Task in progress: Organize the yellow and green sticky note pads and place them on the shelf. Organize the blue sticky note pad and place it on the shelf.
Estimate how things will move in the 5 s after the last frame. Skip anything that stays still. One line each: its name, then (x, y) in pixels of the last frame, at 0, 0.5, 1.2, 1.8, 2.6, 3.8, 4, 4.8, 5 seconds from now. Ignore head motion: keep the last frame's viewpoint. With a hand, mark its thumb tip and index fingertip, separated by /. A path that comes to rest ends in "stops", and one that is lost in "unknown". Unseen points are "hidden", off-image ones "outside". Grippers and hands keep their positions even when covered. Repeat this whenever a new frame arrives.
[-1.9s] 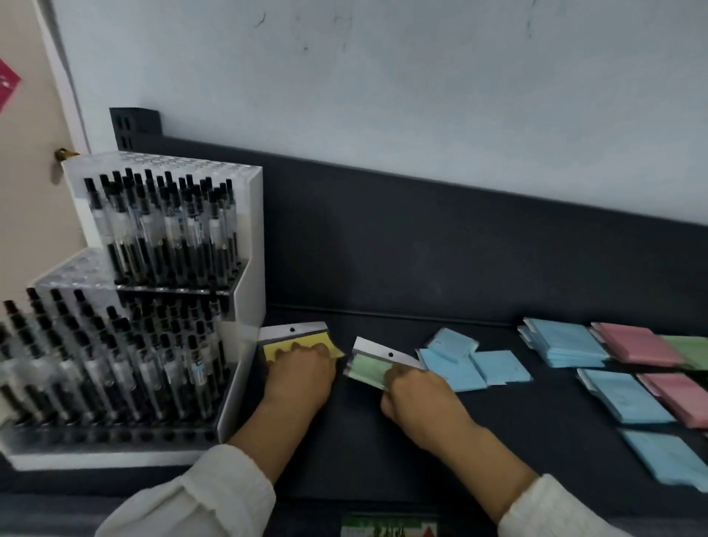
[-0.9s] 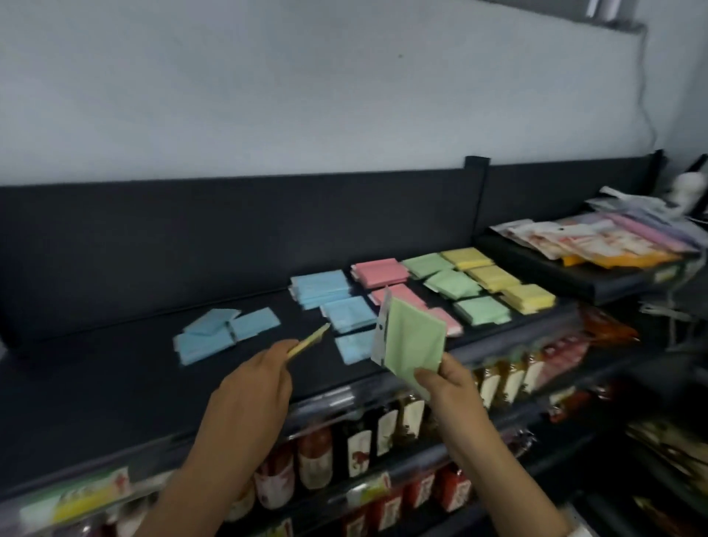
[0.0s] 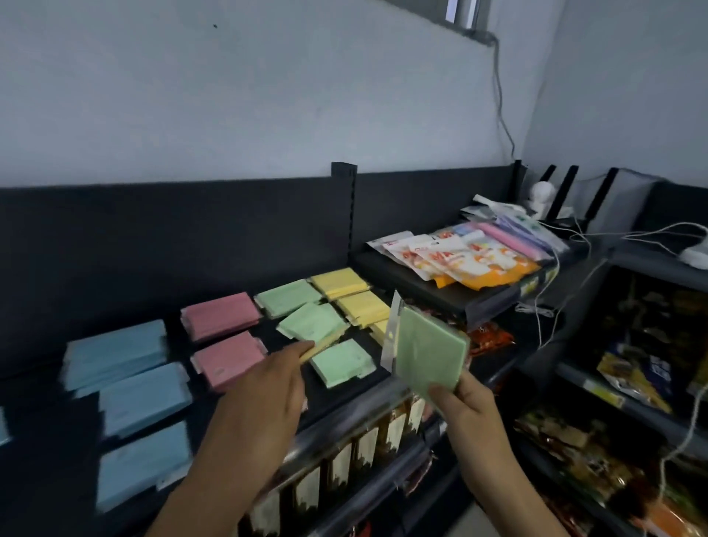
yellow sticky note pad: (322, 344) (296, 278) (254, 290) (327, 245) (357, 270) (314, 284) stops
green sticky note pad: (427, 351) (371, 284) (284, 294) stops
left hand: (300, 353)/(317, 324) (282, 298)/(293, 281) (231, 325)/(231, 294) (312, 270)/(316, 245) (355, 270)/(340, 264) outside outside outside outside
right hand: (427, 382)/(408, 373) (376, 304)/(365, 296) (304, 287)/(291, 283) (365, 253)/(353, 228) (419, 259)/(409, 233) (38, 442)/outside outside outside outside

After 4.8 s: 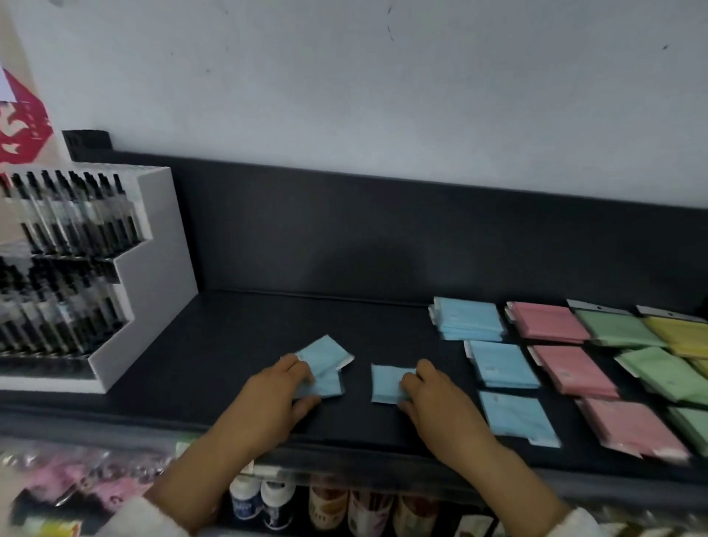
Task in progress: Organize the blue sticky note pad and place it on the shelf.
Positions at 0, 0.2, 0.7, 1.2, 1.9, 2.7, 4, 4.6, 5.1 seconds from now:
blue sticky note pad: (393, 384) (391, 388) (390, 398) (470, 364) hidden hidden hidden hidden hidden
blue sticky note pad: (323, 357) (322, 366) (318, 367) (316, 353) (441, 395) (497, 410) hidden hidden hidden
blue sticky note pad: (320, 384) (315, 393) (315, 391) (317, 384) (435, 439) (436, 370) (521, 412) hidden hidden
stack of blue sticky note pads: (518, 417) (518, 417) (518, 417) (518, 417) (518, 417) (518, 417) (518, 417) (500, 407) (443, 388)
left hand: (325, 393)/(317, 373) (326, 403)/(315, 354) (329, 400)/(304, 348) (327, 404)/(299, 347) (450, 468)/(437, 376) (458, 411)/(434, 334) (487, 396)/(458, 384) (484, 406)/(481, 372) (426, 389)/(428, 362)
right hand: (395, 392)/(401, 383) (391, 403)/(398, 382) (380, 412)/(396, 372) (469, 389)/(480, 350) (456, 387)/(469, 341) (529, 407)/(511, 380) (551, 398)/(553, 364) (509, 423)/(533, 363) (459, 404)/(467, 351)

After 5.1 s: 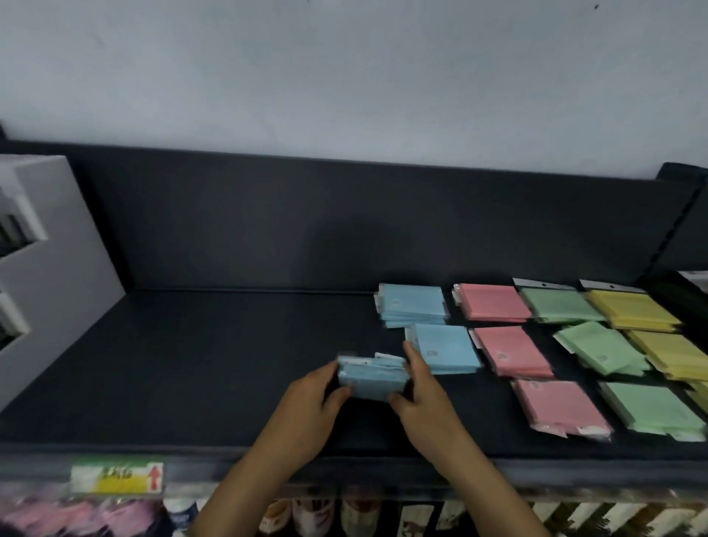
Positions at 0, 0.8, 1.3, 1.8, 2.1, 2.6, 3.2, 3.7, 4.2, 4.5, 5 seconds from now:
stack of blue sticky note pads: (373, 378) (383, 370) (381, 374) (369, 371) (367, 370) (368, 370) (358, 374) (194, 370) (134, 387) (121, 390) (119, 395)
left hand: (352, 381)/(356, 352) (357, 382)/(364, 351) (360, 387)/(367, 354) (343, 377)/(340, 346) (346, 378)/(340, 345) (352, 380)/(351, 339) (342, 385)/(340, 357) (172, 372)/(179, 345) (107, 383)/(129, 355) (91, 385)/(109, 378) (76, 387)/(99, 371)
right hand: (388, 394)/(398, 337) (381, 363)/(423, 319) (390, 356)/(388, 337) (383, 382)/(384, 359) (380, 379)/(386, 339) (382, 382)/(383, 338) (373, 377)/(369, 354) (213, 361)/(222, 346) (147, 373)/(161, 366) (130, 377)/(150, 369) (125, 384)/(146, 379)

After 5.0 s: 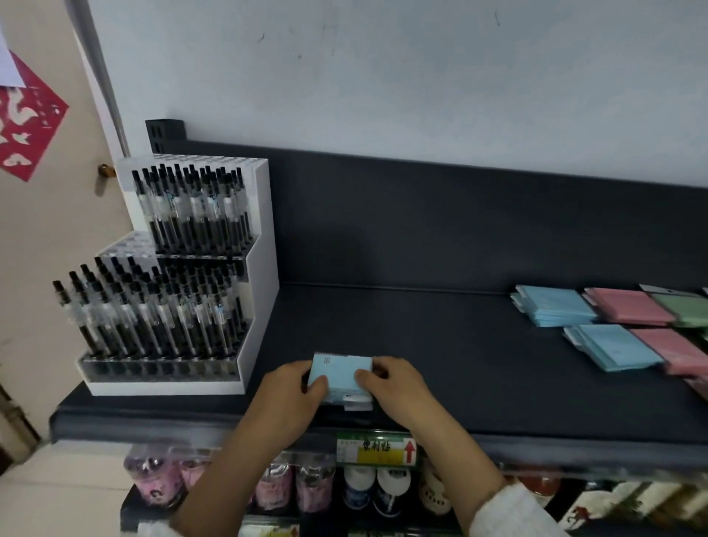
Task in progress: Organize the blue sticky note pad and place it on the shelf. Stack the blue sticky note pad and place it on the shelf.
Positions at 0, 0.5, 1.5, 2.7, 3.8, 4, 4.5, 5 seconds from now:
stack of blue sticky note pads: (614, 347) (614, 347) (620, 349) (552, 344) (380, 302) (360, 313) (352, 329) (380, 327)
left hand: (325, 368)/(328, 356) (361, 351)/(347, 316) (615, 346)/(584, 325) (529, 354)/(512, 311) (359, 301)/(362, 303) (342, 308)/(339, 316) (335, 326)/(331, 340) (404, 295)/(380, 281)
right hand: (354, 368)/(355, 365) (399, 353)/(405, 339) (640, 356)/(615, 325) (553, 359)/(547, 329) (386, 306)/(381, 304) (369, 317)/(368, 323) (364, 330)/(366, 338) (480, 314)/(480, 303)

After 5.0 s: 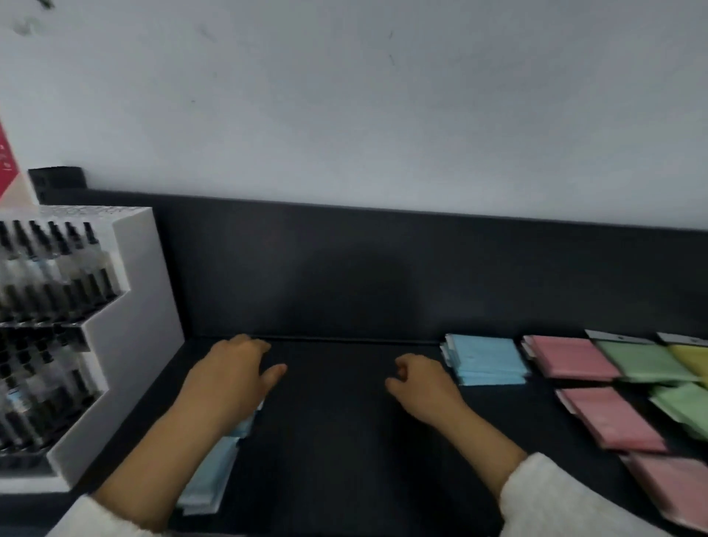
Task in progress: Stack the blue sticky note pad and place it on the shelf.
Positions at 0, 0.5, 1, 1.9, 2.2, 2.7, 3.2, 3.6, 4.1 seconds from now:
stack of blue sticky note pads: (485, 359) (483, 361) (476, 361) (481, 371) (492, 382) (430, 372) (443, 371) (346, 324) (261, 324)
left hand: (287, 359)/(270, 338) (399, 359)/(381, 331) (473, 338)/(455, 354) (493, 390)/(463, 371) (477, 400)/(467, 366) (417, 382)/(398, 347) (416, 364)/(416, 343) (318, 311)/(305, 306) (243, 314)/(228, 330)
right hand: (386, 375)/(394, 359) (505, 401)/(487, 335) (490, 384)/(479, 332) (486, 394)/(491, 347) (503, 391)/(538, 337) (458, 386)/(460, 356) (466, 382)/(464, 360) (366, 333)/(359, 317) (285, 323)/(286, 333)

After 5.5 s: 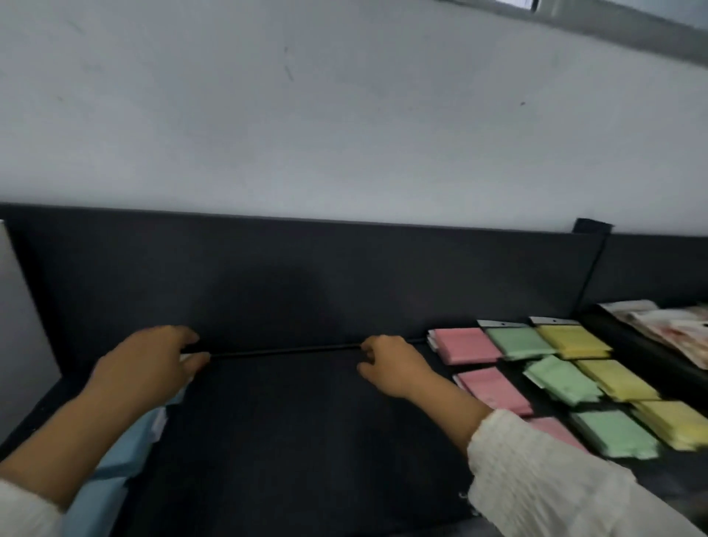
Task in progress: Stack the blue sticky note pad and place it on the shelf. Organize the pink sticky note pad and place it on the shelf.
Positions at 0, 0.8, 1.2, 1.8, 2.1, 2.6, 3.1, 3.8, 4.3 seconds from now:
stack of pink sticky note pads: (556, 432) (560, 445) (563, 446) (514, 447) (502, 445) (495, 448) (319, 463) (265, 480) (253, 493)
left hand: (208, 352)/(198, 334) (544, 430)/(512, 411) (543, 449)/(514, 413) (490, 456)/(483, 413) (482, 451)/(471, 417) (480, 451)/(463, 422) (299, 463)/(298, 432) (245, 460)/(240, 443) (238, 469)/(229, 479)
right hand: (359, 364)/(364, 351) (548, 444)/(523, 406) (552, 457)/(544, 386) (521, 462)/(514, 391) (513, 459)/(493, 411) (503, 458)/(489, 401) (339, 467)/(335, 404) (287, 456)/(285, 458) (272, 459)/(289, 478)

